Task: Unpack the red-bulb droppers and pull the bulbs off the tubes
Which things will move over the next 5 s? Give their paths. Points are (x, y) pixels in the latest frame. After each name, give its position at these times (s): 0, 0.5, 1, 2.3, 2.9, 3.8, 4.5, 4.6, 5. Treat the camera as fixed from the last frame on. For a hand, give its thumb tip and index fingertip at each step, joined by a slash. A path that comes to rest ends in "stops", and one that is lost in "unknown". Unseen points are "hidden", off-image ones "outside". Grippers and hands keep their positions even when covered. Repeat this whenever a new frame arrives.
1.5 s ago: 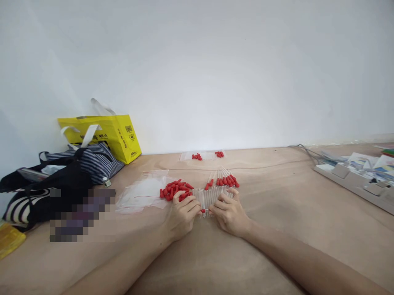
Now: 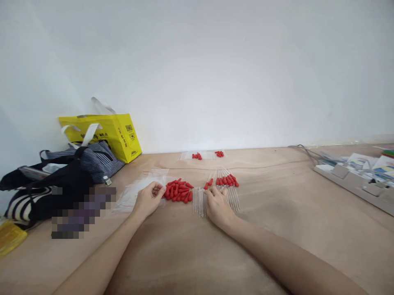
red rubber bulb: (207, 186) (207, 186) (208, 180) (201, 210) (189, 203) (158, 182) hidden hidden hidden
clear glass dropper tube: (210, 176) (210, 176) (212, 174) (209, 210) (219, 198) (208, 196) hidden hidden hidden
red rubber bulb: (211, 182) (211, 182) (211, 182) (211, 182) (211, 182) (211, 182) (202, 178) (201, 178) (196, 176)
clear glass dropper tube: hidden hidden hidden (207, 177) (207, 177) (207, 177) (203, 170) (203, 170) (200, 166)
left hand: (166, 188)/(163, 190) (172, 189)/(172, 189) (213, 181)/(208, 181) (201, 210)/(202, 210) (188, 204)/(192, 204) (163, 181)/(162, 180) (209, 185)/(205, 185) (209, 185)/(205, 185) (196, 176)/(195, 180)
right hand: (211, 199)/(204, 195) (221, 195)/(218, 196) (220, 205)/(216, 201) (216, 210)/(210, 211) (226, 201)/(221, 203) (212, 198)/(210, 195) (224, 209)/(231, 206) (218, 224)/(228, 213) (211, 214)/(222, 210)

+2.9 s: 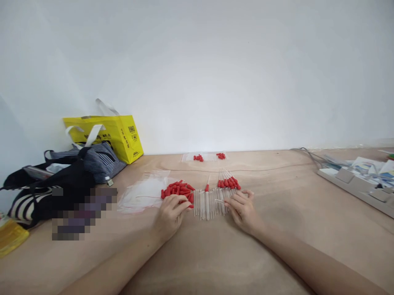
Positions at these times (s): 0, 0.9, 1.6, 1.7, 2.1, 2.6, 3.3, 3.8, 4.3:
red rubber bulb: (191, 206) (159, 183) hidden hidden hidden hidden hidden hidden hidden
clear glass dropper tube: (220, 201) (209, 199) hidden hidden hidden hidden hidden hidden hidden
red rubber bulb: (207, 188) (207, 188) (201, 182) (201, 181) (198, 178) (196, 212) (202, 219) (185, 190) (188, 182)
clear glass dropper tube: (209, 179) (209, 179) (204, 172) (204, 171) (202, 168) (210, 208) (210, 219) (224, 192) (216, 198)
left hand: (189, 206)/(193, 206) (164, 182)/(163, 182) (210, 187)/(206, 187) (210, 187)/(206, 187) (198, 178)/(196, 182) (198, 212)/(197, 213) (200, 218)/(201, 220) (180, 195)/(185, 189) (189, 182)/(186, 182)
right hand: (227, 204)/(222, 205) (214, 200)/(211, 197) (225, 212)/(232, 209) (220, 227)/(229, 216) (213, 217)/(223, 213) (217, 208)/(216, 196) (215, 218)/(215, 220) (230, 197)/(223, 194) (218, 194)/(217, 196)

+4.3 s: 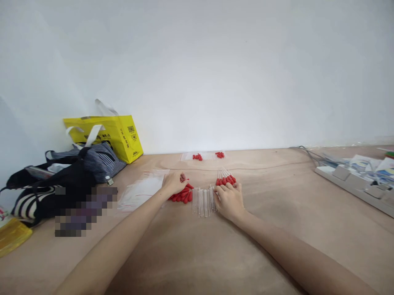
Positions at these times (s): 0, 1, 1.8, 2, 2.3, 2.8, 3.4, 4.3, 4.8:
red rubber bulb: hidden (228, 178) (228, 179) (228, 179) (208, 196) (206, 208) (198, 212) (164, 187) hidden
clear glass dropper tube: hidden (225, 172) (222, 172) (224, 172) (221, 189) (213, 209) (225, 205) (222, 197) hidden
left hand: (188, 181)/(185, 181) (221, 215)/(227, 201) (215, 200)/(218, 195) (208, 195)/(211, 193) (207, 196)/(212, 197) (208, 209)/(211, 206) (197, 212)/(200, 216) (170, 185)/(166, 186) (186, 196)/(186, 196)
right hand: (216, 192)/(215, 194) (226, 177)/(230, 181) (225, 176)/(227, 179) (223, 181)/(225, 188) (211, 202)/(212, 209) (216, 209)/(211, 208) (229, 207)/(225, 210) (224, 193)/(219, 195) (223, 219)/(223, 196)

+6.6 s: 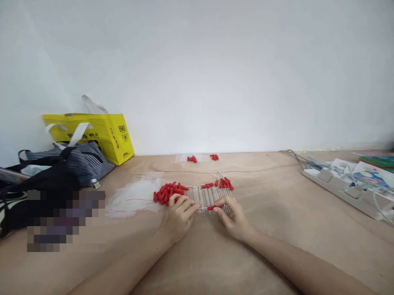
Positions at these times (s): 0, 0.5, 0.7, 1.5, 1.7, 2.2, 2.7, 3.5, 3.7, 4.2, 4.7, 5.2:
red rubber bulb: (211, 208) (210, 217) (211, 219) (243, 190) (242, 191) (235, 197) stops
clear glass dropper tube: (203, 209) (203, 217) (204, 219) (192, 187) (193, 188) (191, 195) hidden hidden hidden hidden hidden hidden
red rubber bulb: (210, 185) (210, 185) (210, 185) (210, 185) (210, 185) (210, 185) (210, 185) (224, 204) (215, 210) (212, 217) (229, 195) (244, 192)
clear glass dropper tube: hidden hidden hidden hidden hidden hidden hidden (211, 203) (207, 211) (206, 217) (192, 191) (190, 191)
left hand: (200, 209)/(204, 205) (200, 213)/(200, 216) (199, 215)/(200, 219) (185, 190)/(189, 193) (191, 191)/(190, 192) (193, 193)/(192, 186) (188, 204)/(188, 207) (203, 209)/(206, 201) (203, 210)/(206, 207) (201, 215)/(202, 216) (185, 195)/(188, 197) (188, 194)/(189, 190)
right hand: (217, 208)/(216, 210) (213, 217)/(211, 218) (213, 220)/(213, 223) (237, 190)/(234, 191) (241, 191)/(239, 193) (239, 188)/(237, 193) (214, 183)/(213, 185) (228, 206)/(227, 207) (221, 212)/(220, 213) (217, 218)/(215, 220) (232, 196)/(228, 194) (237, 190)/(239, 196)

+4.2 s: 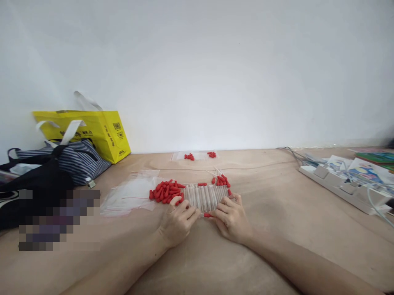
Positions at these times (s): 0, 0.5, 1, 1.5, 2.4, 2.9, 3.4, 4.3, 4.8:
red rubber bulb: (207, 215) (224, 192) (240, 189) (235, 192) hidden hidden hidden hidden hidden
clear glass dropper tube: (201, 215) (188, 189) (186, 189) (187, 192) hidden hidden hidden hidden hidden
red rubber bulb: (203, 184) (203, 184) (203, 184) (203, 184) (203, 178) (223, 202) (208, 214) (211, 219) (239, 186)
clear glass dropper tube: (192, 185) (192, 185) (192, 185) (192, 185) (195, 180) (207, 201) (202, 214) (205, 219) (195, 186)
left hand: (196, 212)/(198, 214) (181, 193)/(184, 195) (184, 192)/(186, 188) (188, 191)/(187, 188) (182, 201)/(184, 201) (195, 210)/(198, 197) (198, 213)/(199, 215) (198, 216)/(201, 219) (190, 186)/(194, 188)
right hand: (213, 216)/(211, 217) (228, 193)/(224, 192) (233, 187)/(235, 193) (234, 183)/(233, 189) (201, 179)/(202, 181) (225, 202)/(226, 206) (211, 213)/(209, 214) (215, 221)/(214, 221) (237, 185)/(235, 188)

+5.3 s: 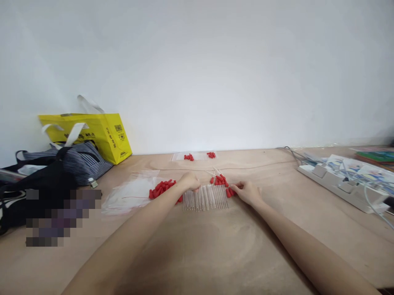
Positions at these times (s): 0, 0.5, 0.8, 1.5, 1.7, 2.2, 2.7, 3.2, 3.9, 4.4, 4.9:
red rubber bulb: hidden hidden (222, 176) (213, 205) (204, 210) (203, 214) (230, 181) (232, 190) stops
clear glass dropper tube: hidden hidden (216, 171) (201, 204) (198, 210) (198, 215) (192, 201) (154, 177) (192, 184) (195, 187) hidden
left hand: (198, 188)/(199, 189) (201, 185)/(199, 182) (188, 199)/(190, 199) (193, 206)/(199, 199) (195, 210)/(200, 209) (196, 212)/(196, 215) (189, 200)/(192, 202) (157, 179)/(157, 180) (192, 187)/(193, 183) (194, 185)/(195, 182) (189, 199)/(191, 200)
right hand: (233, 185)/(234, 191) (232, 182)/(232, 188) (219, 176)/(219, 177) (212, 205)/(211, 206) (204, 211)/(203, 212) (207, 216)/(208, 219) (231, 180)/(230, 184) (233, 184)/(236, 192) (231, 185)/(235, 193) (231, 182)/(233, 189) (221, 175)/(223, 178)

